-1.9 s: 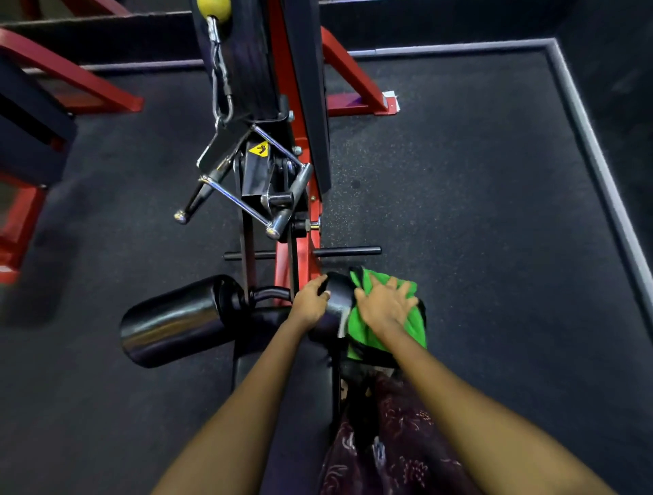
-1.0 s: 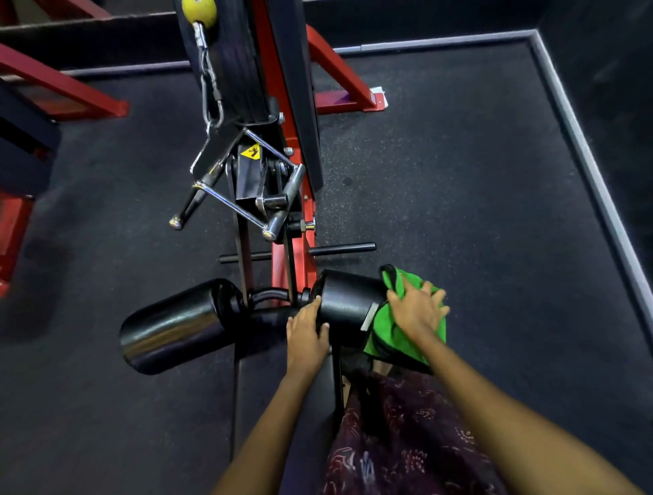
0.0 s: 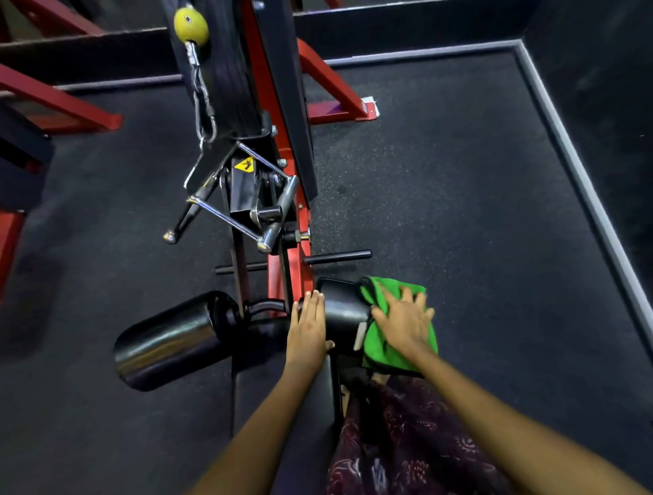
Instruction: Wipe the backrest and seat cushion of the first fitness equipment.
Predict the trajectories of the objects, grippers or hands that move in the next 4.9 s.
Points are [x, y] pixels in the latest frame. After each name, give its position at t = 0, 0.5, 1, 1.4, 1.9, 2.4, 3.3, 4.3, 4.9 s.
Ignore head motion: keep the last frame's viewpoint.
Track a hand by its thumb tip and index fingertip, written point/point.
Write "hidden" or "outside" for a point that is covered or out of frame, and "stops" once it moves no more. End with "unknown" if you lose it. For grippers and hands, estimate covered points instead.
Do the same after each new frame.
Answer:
green cleaning cloth with black trim: [399, 325] [394, 325] [380, 323] [382, 316] [397, 318] [406, 324] [382, 324] [395, 319] [405, 321]
left hand: [333, 337]/[317, 287] [334, 339]/[317, 300] [343, 313]/[324, 271] [341, 313]/[324, 273] [335, 384]/[321, 328] [334, 331]/[326, 275] [335, 351]/[330, 313] [347, 337]/[330, 299] [345, 341]/[329, 286]
right hand: [374, 306]/[382, 282] [365, 312]/[371, 283] [353, 308]/[353, 280] [356, 285]/[365, 274] [369, 287]/[381, 282] [385, 294]/[396, 281] [353, 310]/[354, 283] [367, 286]/[379, 281] [378, 287]/[395, 284]

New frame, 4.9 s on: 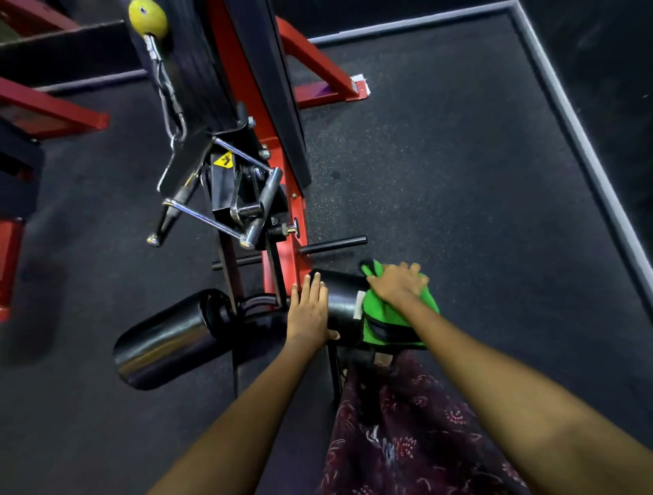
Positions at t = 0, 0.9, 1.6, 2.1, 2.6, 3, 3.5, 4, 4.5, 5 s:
green cleaning cloth with black trim: [398, 307] [370, 310] [395, 307] [396, 312] [397, 309] [370, 309] [364, 307] [378, 307] [405, 320] [373, 302]
left hand: [338, 331]/[319, 278] [340, 316]/[304, 264] [341, 341]/[308, 284] [338, 322]/[320, 266] [329, 313]/[322, 284] [331, 366]/[321, 320] [331, 366]/[320, 314] [308, 333]/[289, 305] [342, 299]/[314, 265] [351, 356]/[317, 300]
right hand: [369, 276]/[387, 271] [342, 299]/[338, 271] [371, 286]/[379, 264] [369, 301]/[369, 274] [372, 289]/[379, 266] [337, 290]/[342, 269] [331, 285]/[339, 265] [346, 296]/[350, 270] [391, 298]/[402, 275] [340, 274]/[349, 264]

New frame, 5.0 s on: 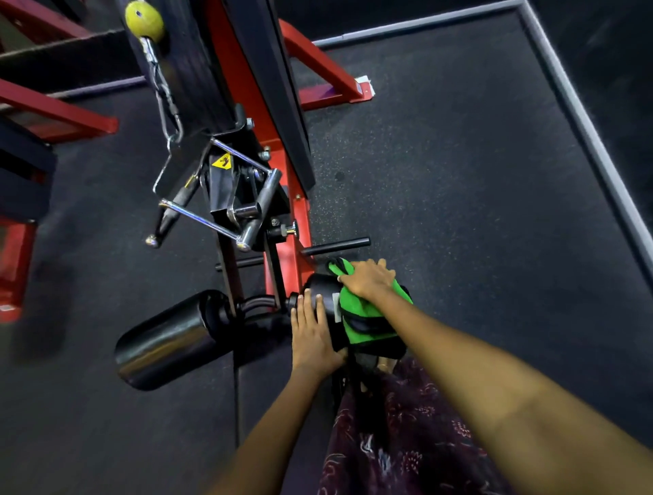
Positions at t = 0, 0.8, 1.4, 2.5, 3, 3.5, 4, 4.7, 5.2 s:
green cleaning cloth with black trim: [372, 304] [362, 309] [366, 307] [398, 309] [364, 327] [322, 395] outside outside outside
left hand: [350, 359]/[315, 302] [332, 307]/[305, 258] [329, 314]/[323, 288] [330, 345]/[325, 278] [348, 304]/[349, 305] [306, 402]/[319, 384] outside outside outside
right hand: [339, 276]/[349, 266] [326, 292]/[332, 269] [335, 288]/[340, 266] [371, 288]/[383, 267] [346, 292]/[355, 278] [311, 351]/[309, 361] outside outside outside

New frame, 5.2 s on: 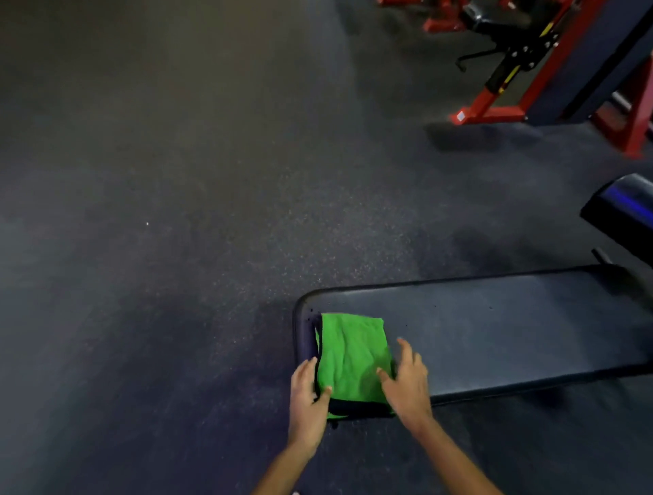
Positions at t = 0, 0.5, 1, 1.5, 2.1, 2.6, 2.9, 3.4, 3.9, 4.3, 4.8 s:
green cleaning cloth with black trim: [353, 363] [358, 354] [361, 317] [339, 342] [359, 352] [376, 376] [391, 365] [390, 338] [413, 326] [444, 340] [444, 356]
left hand: [327, 387]/[319, 355] [302, 327]/[287, 326] [313, 332]/[277, 328] [311, 333]/[278, 329] [311, 336]/[281, 330] [329, 340]/[306, 317] [337, 320]/[327, 317] [346, 324]/[339, 303] stops
right hand: [377, 369]/[393, 340] [328, 339]/[333, 308] [327, 306]/[325, 283] [312, 352]/[293, 330] [325, 346]/[325, 315] [342, 385]/[331, 352] [358, 353]/[361, 323] [358, 327]/[363, 299] [382, 304]/[390, 284] [415, 316]/[423, 297] [413, 349]/[414, 326]

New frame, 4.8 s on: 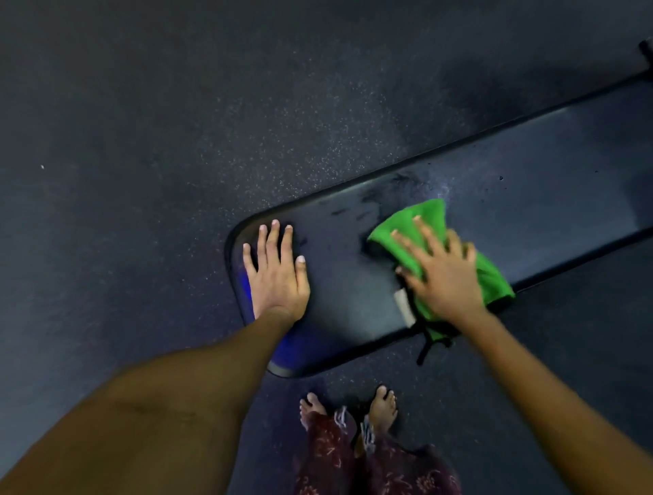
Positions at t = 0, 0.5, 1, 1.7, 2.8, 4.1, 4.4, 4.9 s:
green cleaning cloth with black trim: [439, 267] [422, 286] [393, 273] [467, 266] [503, 193] [518, 224] [591, 217] [592, 219]
left hand: [297, 257]/[283, 230] [298, 258]/[284, 229] [297, 260]/[283, 232] [295, 254]/[278, 234] [439, 184]/[396, 159] [410, 187]/[395, 161] stops
right hand: [395, 267]/[394, 234] [382, 305]/[372, 265] [356, 288]/[340, 245] [430, 286]/[415, 245] [469, 182]/[465, 144] [476, 236]/[483, 185] [558, 219]/[565, 175] [561, 227]/[559, 181]

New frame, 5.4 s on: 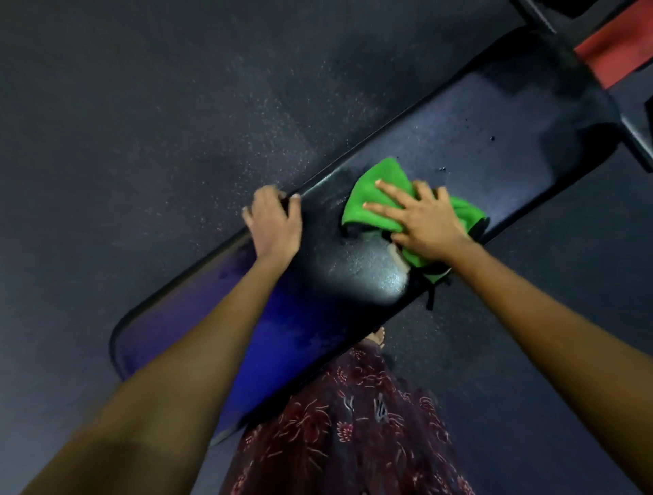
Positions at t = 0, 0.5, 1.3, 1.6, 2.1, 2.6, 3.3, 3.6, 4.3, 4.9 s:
green cleaning cloth with black trim: [411, 217] [436, 155] [434, 222] [455, 214] [479, 198] [473, 175] [515, 111] [537, 86] [592, 116] [563, 119]
left hand: [291, 193]/[281, 196] [377, 168]/[333, 154] [364, 155]/[340, 162] [395, 141]/[375, 141] [422, 117]/[404, 129] [418, 107]/[403, 126] [469, 140]/[425, 107] [482, 142]/[431, 106] [476, 146]/[432, 109] [477, 137]/[433, 109]
right hand: [388, 232]/[366, 196] [407, 156]/[404, 116] [414, 253]/[396, 209] [414, 230]/[419, 183] [443, 215]/[443, 169] [432, 184]/[421, 145] [478, 111]/[482, 70] [511, 75]/[520, 39] [573, 98]/[604, 67] [533, 110]/[554, 68]

